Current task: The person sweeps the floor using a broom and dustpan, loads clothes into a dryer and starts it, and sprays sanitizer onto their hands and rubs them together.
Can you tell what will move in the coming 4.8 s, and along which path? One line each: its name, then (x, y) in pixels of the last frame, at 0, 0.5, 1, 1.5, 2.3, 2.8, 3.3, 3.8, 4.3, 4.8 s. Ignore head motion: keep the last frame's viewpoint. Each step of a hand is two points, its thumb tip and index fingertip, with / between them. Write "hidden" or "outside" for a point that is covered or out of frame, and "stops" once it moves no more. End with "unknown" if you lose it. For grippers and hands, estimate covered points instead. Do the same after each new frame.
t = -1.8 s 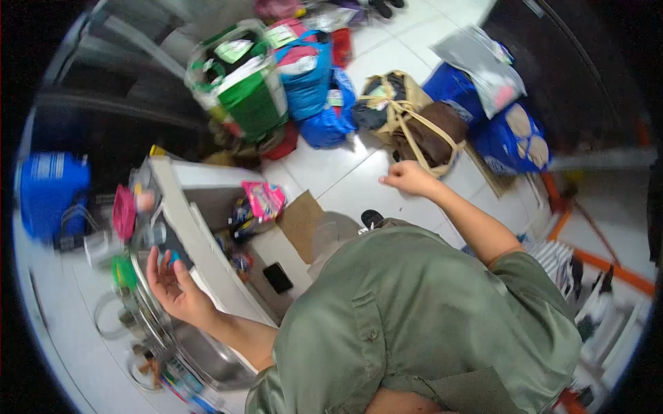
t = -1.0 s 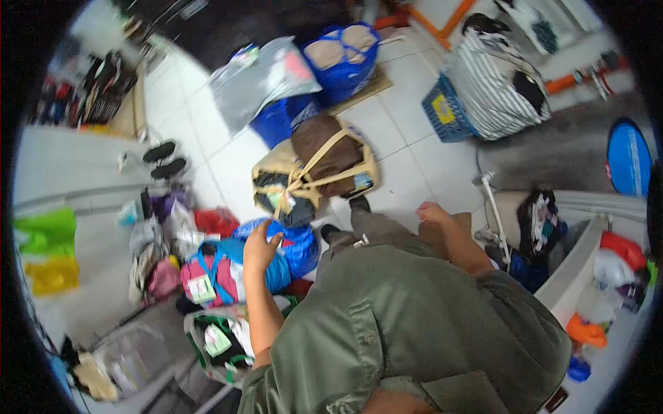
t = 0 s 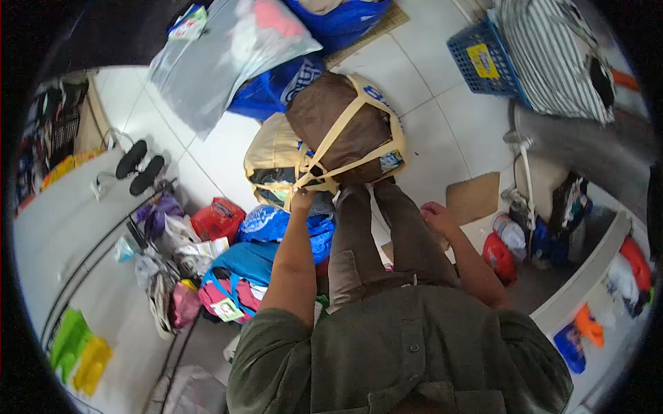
broom with yellow handle: hidden hidden hidden (362, 348) (362, 348) (362, 348) (362, 348) (362, 348) (365, 351) (314, 381)
green and white fruit-print laundry bag: (286, 356) (286, 356) (286, 356) (286, 356) (283, 349) (276, 353) (274, 335) (281, 350) (279, 341) (279, 341)
left hand: (316, 191)/(306, 188) (298, 192)/(294, 197) (345, 313)/(333, 314) (429, 333)/(430, 330) (355, 388)/(354, 380) (357, 385)/(358, 375) (357, 389)/(356, 378) (352, 387)/(355, 379) (354, 376)/(355, 373) (344, 387)/(353, 389)
right hand: (424, 211)/(424, 211) (474, 252)/(474, 253) (478, 145)/(477, 142) (354, 235)/(364, 227) (315, 365)/(305, 361) (308, 377)/(306, 371) (302, 372)/(299, 364) (322, 404)/(317, 400) (363, 383)/(363, 382) outside

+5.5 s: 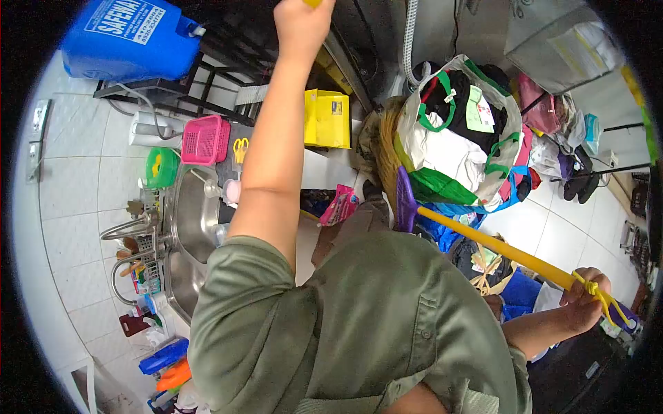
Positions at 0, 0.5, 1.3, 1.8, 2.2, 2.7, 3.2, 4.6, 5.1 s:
broom with yellow handle: (466, 232) (416, 313) (364, 373) (384, 389) (436, 376) (423, 386) (398, 385) (358, 336) (346, 321)
yellow long-handled dustpan: (325, 118) (333, 217) (350, 385) (391, 354) (407, 335) (407, 336) (407, 340) (404, 325) (403, 333)

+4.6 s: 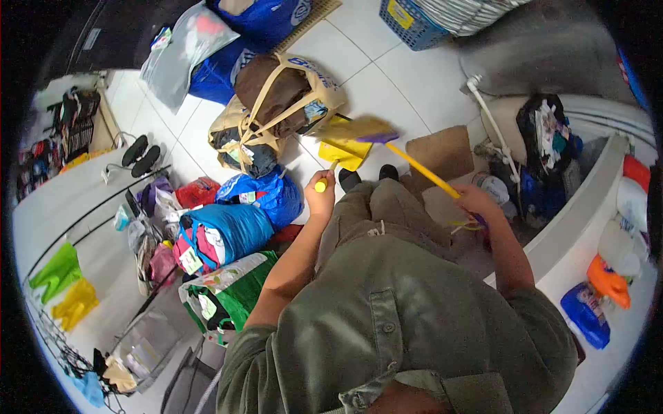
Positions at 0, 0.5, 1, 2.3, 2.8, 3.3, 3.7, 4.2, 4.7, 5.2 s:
broom with yellow handle: (409, 160) (421, 176) (481, 152) (456, 223) (461, 212) (444, 226) (428, 236) (444, 197) (461, 168) (422, 121)
yellow long-handled dustpan: (344, 147) (358, 142) (374, 136) (474, 120) (479, 124) (482, 126) (474, 115) (457, 97) (439, 82) (417, 56)
left hand: (330, 173)/(330, 176) (343, 171)/(339, 170) (342, 166)/(339, 165) (445, 85)/(442, 86) (478, 93)/(475, 94) (484, 96)/(478, 94) (468, 75)/(463, 75) (450, 52)/(447, 53) (415, 42)/(410, 44) (390, 22)/(387, 24)
right hand: (456, 201)/(453, 195) (422, 200)/(422, 204) (483, 203)/(480, 202) (426, 266)/(426, 260) (445, 213)/(441, 214) (403, 260)/(407, 254) (415, 243)/(411, 243) (423, 208)/(417, 209) (436, 216)/(432, 213) (415, 162)/(413, 159)

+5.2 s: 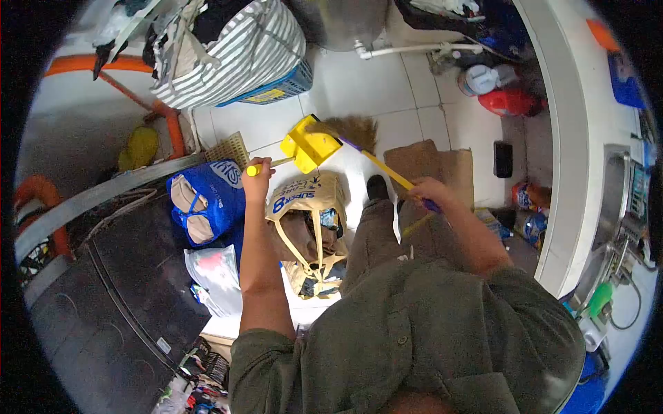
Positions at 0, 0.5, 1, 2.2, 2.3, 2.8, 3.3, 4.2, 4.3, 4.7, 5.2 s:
broom with yellow handle: (378, 164) (343, 79) (374, 78) (320, 166) (308, 183) (395, 161) (336, 174) (488, 181) (488, 180) (493, 188) (491, 187)
yellow long-handled dustpan: (311, 144) (301, 143) (295, 146) (261, 168) (258, 169) (259, 174) (261, 173) (477, 49) (475, 10) outside outside
left hand: (268, 160)/(269, 162) (258, 173)/(261, 176) (254, 171)/(256, 172) (214, 185)/(216, 187) (214, 186)/(216, 188) (212, 193)/(213, 194) (212, 194)/(213, 195) (131, 194)/(158, 187) (196, 162)/(228, 148) (366, 149)/(381, 138) (376, 153)/(390, 138)
right hand: (411, 196)/(408, 193) (353, 100)/(353, 103) (398, 103)/(399, 106) (345, 187)/(347, 186) (344, 197)/(344, 195) (391, 182)/(396, 185) (407, 213)/(398, 200) (518, 229)/(516, 225) (517, 230)/(514, 225) (517, 237)/(513, 231) (519, 237)/(514, 230)

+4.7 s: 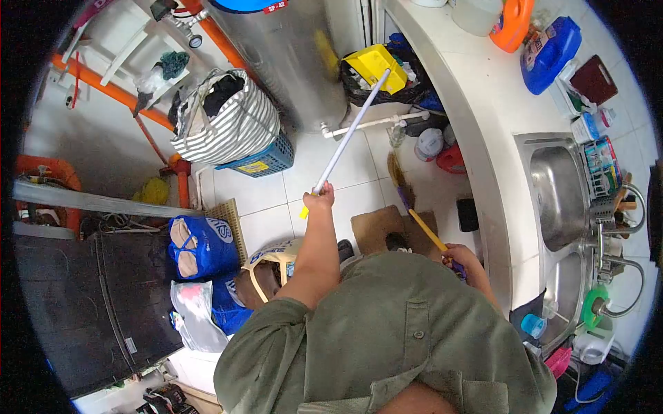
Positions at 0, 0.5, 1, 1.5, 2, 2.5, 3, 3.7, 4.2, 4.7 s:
broom with yellow handle: (418, 219) (417, 217) (419, 214) (419, 214) (406, 249) (393, 307) (407, 328) (438, 332) stops
yellow long-handled dustpan: (375, 69) (372, 41) (357, 93) (291, 202) (358, 194) (412, 242) (407, 312) (408, 323) (397, 309) (397, 309)
left hand: (302, 194)/(313, 186) (304, 193)/(314, 182) (178, 251)/(183, 249) (235, 164)/(234, 170) (348, 168)/(348, 167) (436, 237)/(440, 235) (439, 345)/(441, 348) (454, 354)/(464, 351) (428, 307)/(433, 305) (430, 243)/(436, 244)
right hand: (442, 253)/(439, 251) (444, 252)/(440, 249) (445, 238)/(441, 233) (452, 203)/(434, 203) (441, 260)/(448, 259) (436, 343)/(432, 348) (444, 380)/(438, 382) (454, 371)/(457, 376) (320, 302)/(317, 300) (302, 231)/(302, 228)

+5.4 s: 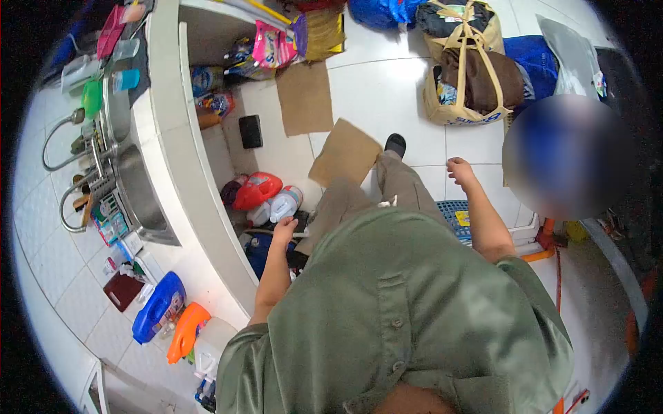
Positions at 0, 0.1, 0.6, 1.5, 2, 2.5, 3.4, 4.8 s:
tied beige tote bags of laundry: (468, 62) (468, 62) (468, 62) (468, 62) (468, 62) (466, 51) (494, 60) (530, 63)
left hand: (298, 221)/(294, 220) (297, 220)/(295, 219) (293, 192)/(291, 189) (313, 97)/(308, 98) outside (456, 17)/(457, 10) (486, 56)/(471, 54) outside
right hand: (446, 162)/(447, 162) (449, 155)/(449, 154) (460, 167)/(460, 167) (466, 177)/(464, 179) (465, 100)/(461, 104) (471, 31)/(470, 38) (483, 74)/(477, 80) (529, 60)/(523, 64)

